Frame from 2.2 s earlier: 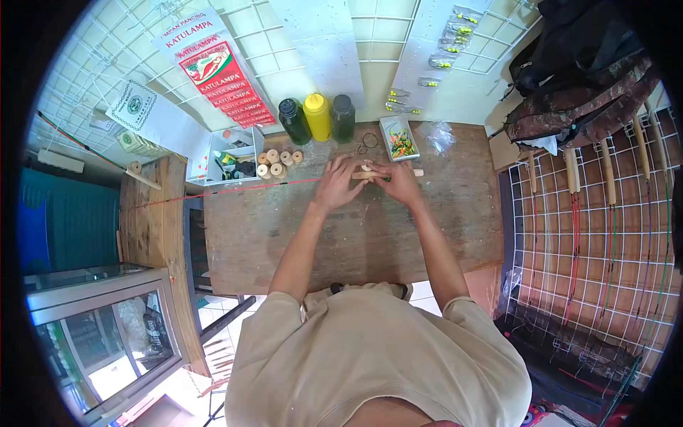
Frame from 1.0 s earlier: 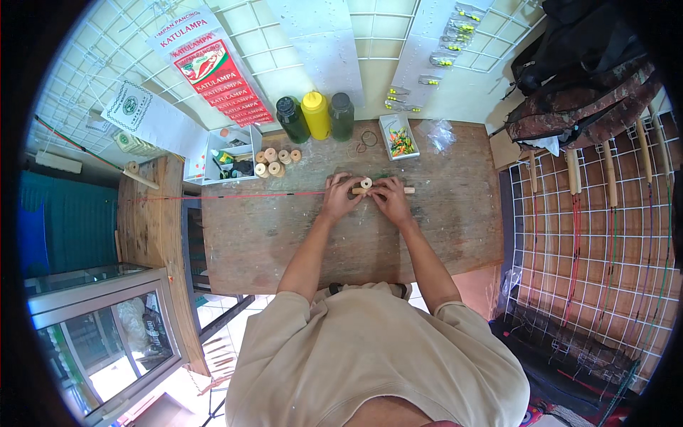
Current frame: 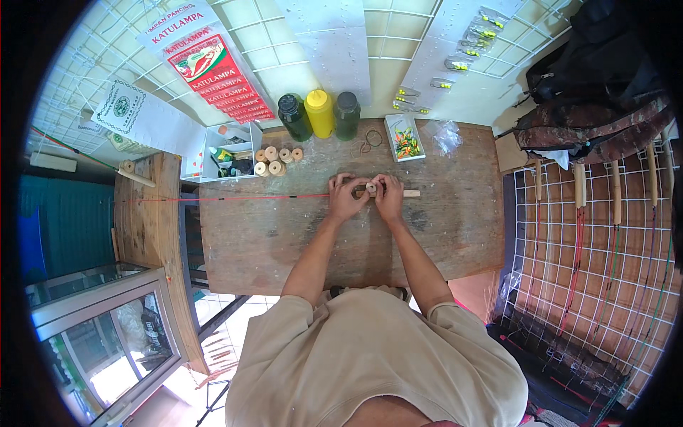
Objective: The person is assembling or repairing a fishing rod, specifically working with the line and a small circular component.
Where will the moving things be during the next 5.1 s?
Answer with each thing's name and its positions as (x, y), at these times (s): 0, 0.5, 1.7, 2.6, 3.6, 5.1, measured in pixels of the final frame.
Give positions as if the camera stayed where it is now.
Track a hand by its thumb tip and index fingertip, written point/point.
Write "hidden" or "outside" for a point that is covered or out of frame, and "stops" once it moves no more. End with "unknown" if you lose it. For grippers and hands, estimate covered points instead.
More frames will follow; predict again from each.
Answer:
red fishing rod with wooden handle: (282, 196) (283, 196) (283, 194) (278, 167) (246, 172) (305, 69)
small wooden spool: (370, 187) (373, 188) (372, 185) (378, 180) (378, 193) (369, 218)
left hand: (369, 194)/(368, 181) (368, 187)/(366, 181) (368, 196)/(367, 178) (355, 204)/(350, 198) (356, 199)/(355, 197) (360, 219)/(353, 211)
right hand: (376, 182)/(377, 180) (379, 182)/(379, 181) (380, 189)/(380, 178) (383, 195)/(380, 176) (382, 212)/(382, 197) (363, 228)/(367, 212)

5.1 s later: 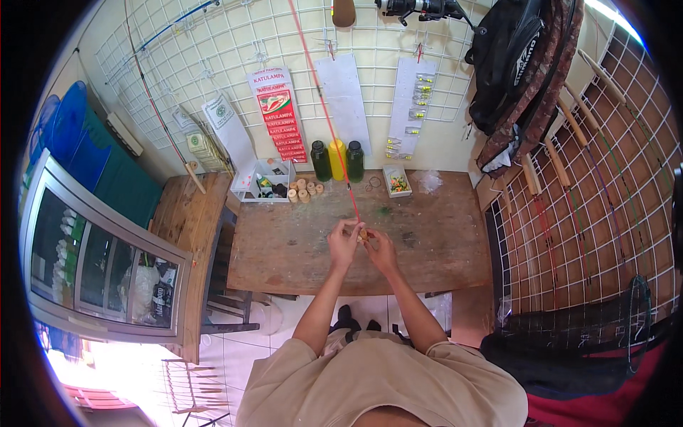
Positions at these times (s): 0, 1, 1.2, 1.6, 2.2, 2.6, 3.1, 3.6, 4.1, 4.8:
red fishing rod with wooden handle: (330, 123) (309, 105) (316, 107) (323, 106) (298, 98) (232, 104) (155, 102) (129, 104) (132, 109) (150, 104)
small wooden spool: (368, 235) hidden hidden hidden hidden hidden hidden hidden hidden (181, 170)
left hand: (360, 224)/(355, 219) (338, 191)/(337, 185) (337, 188)/(336, 182) (332, 191)/(330, 186) (310, 200)/(308, 195) (264, 193)/(261, 188) (196, 179)/(194, 173) (167, 164)/(166, 161) (167, 161)/(166, 160) (176, 154)/(175, 152)
right hand: (364, 243)/(367, 229) (346, 212)/(347, 203) (343, 206)/(343, 198) (336, 202)/(337, 193) (314, 206)/(316, 198) (269, 200)/(269, 192) (203, 186)/(202, 178) (175, 170)/(174, 163) (173, 166)/(172, 160) (183, 158)/(184, 150)

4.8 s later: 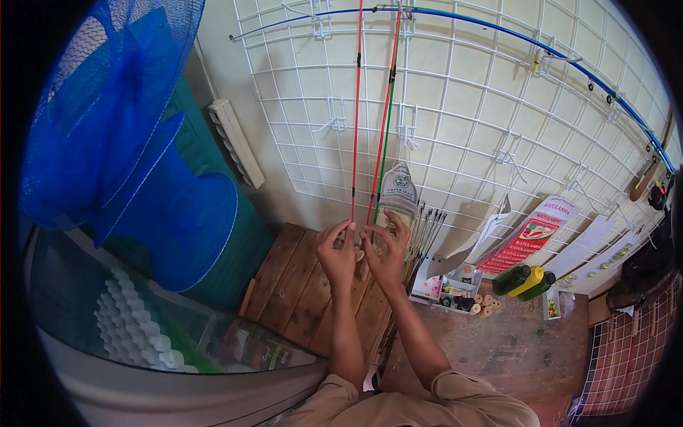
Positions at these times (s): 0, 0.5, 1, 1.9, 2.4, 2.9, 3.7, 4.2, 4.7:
red fishing rod with wooden handle: (355, 133) (352, 134) (360, 139) (367, 177) stops
left hand: (352, 226)/(349, 221) (346, 221)/(341, 217) (349, 228)/(346, 222) (359, 240)/(350, 224) (392, 258)/(385, 239) (439, 285)/(438, 268) (415, 280)/(414, 270) (402, 264)/(404, 254) (404, 258)/(407, 246)
right hand: (365, 237)/(370, 226) (367, 235)/(375, 220) (372, 235)/(380, 220) (385, 247)/(395, 230) (418, 266)/(427, 250) (462, 291)/(472, 276) (445, 293)/(450, 280) (418, 273)/(426, 253) (421, 253)/(434, 237)

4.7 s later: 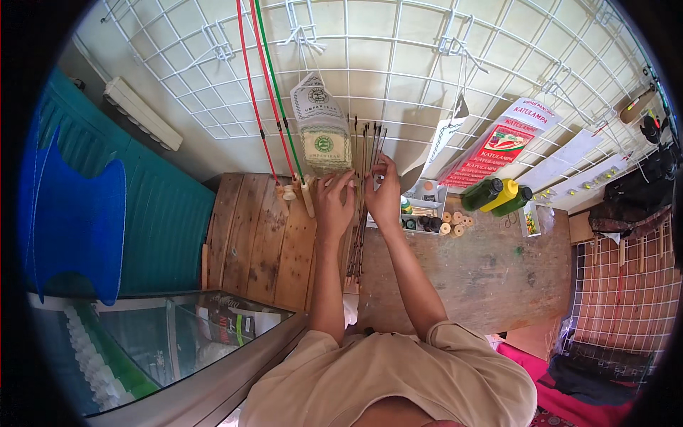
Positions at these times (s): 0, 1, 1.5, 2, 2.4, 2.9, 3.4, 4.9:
red fishing rod with wooden handle: (366, 203) (368, 192) (380, 171) (387, 147) (405, 133) (383, 130) (403, 133) (399, 129)
left hand: (350, 185)/(352, 171) (364, 198)/(364, 191) (378, 187)/(376, 175) (369, 217)/(367, 208) (379, 198)/(377, 191) (367, 219)/(363, 208) (370, 212)/(367, 206) (370, 218)/(367, 209)
right hand: (370, 176)/(382, 155) (376, 170)/(379, 157) (366, 208)/(366, 194) (377, 189)/(375, 179) (383, 198)/(387, 180) (370, 201)/(369, 193) (383, 192)/(385, 182) (380, 200)/(381, 193)

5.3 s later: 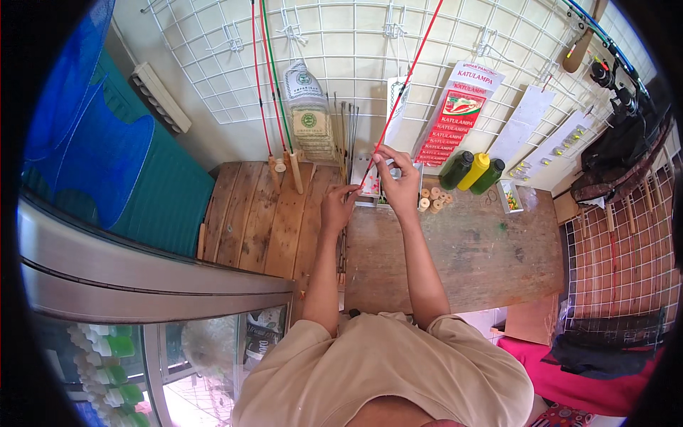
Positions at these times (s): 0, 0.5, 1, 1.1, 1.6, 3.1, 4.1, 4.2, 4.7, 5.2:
red fishing rod with wooden handle: (392, 115) (420, 111) (470, 120) (489, 124) (508, 149) (470, 223) (439, 238) (437, 239) (425, 234) (425, 234)
left hand: (359, 193)/(357, 187) (387, 194)/(386, 186) (426, 209)/(424, 202) (435, 210)/(432, 203) (484, 219)/(480, 211) (484, 228)/(476, 230) (442, 240)/(441, 235) (445, 240)/(444, 235) (434, 240)/(435, 235) (437, 235)/(433, 230)
right hand: (376, 158)/(377, 150) (393, 180)/(392, 167) (434, 192)/(433, 181) (444, 194)/(443, 185) (490, 213)/(489, 204) (497, 234)/(495, 228) (470, 242)/(468, 239) (467, 243)/(465, 240) (455, 241)/(454, 238) (449, 234)/(451, 228)

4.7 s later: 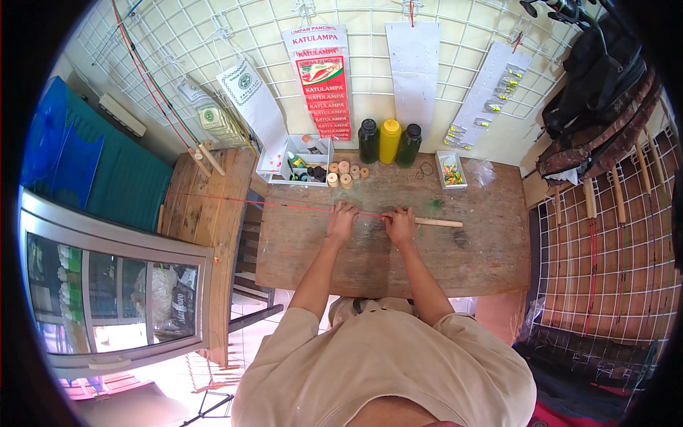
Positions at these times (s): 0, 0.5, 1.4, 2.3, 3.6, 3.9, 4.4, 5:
small wooden spool: (346, 179) (346, 179) (346, 181) (365, 182) (349, 183) (349, 185) (349, 185) hidden
left hand: (358, 217)/(359, 212) (357, 212)/(355, 207) (336, 200)/(341, 190) (364, 193)/(360, 179) (347, 193)/(348, 182) (346, 193)/(346, 183) (341, 182)/(339, 170) (353, 180)/(347, 164)
right hand: (385, 219)/(384, 215) (374, 211)/(377, 205) (350, 192)/(353, 180) (371, 189)/(373, 181) (364, 185)/(363, 175) (355, 177)/(352, 165) (354, 177)/(351, 162) (362, 170)/(361, 165)

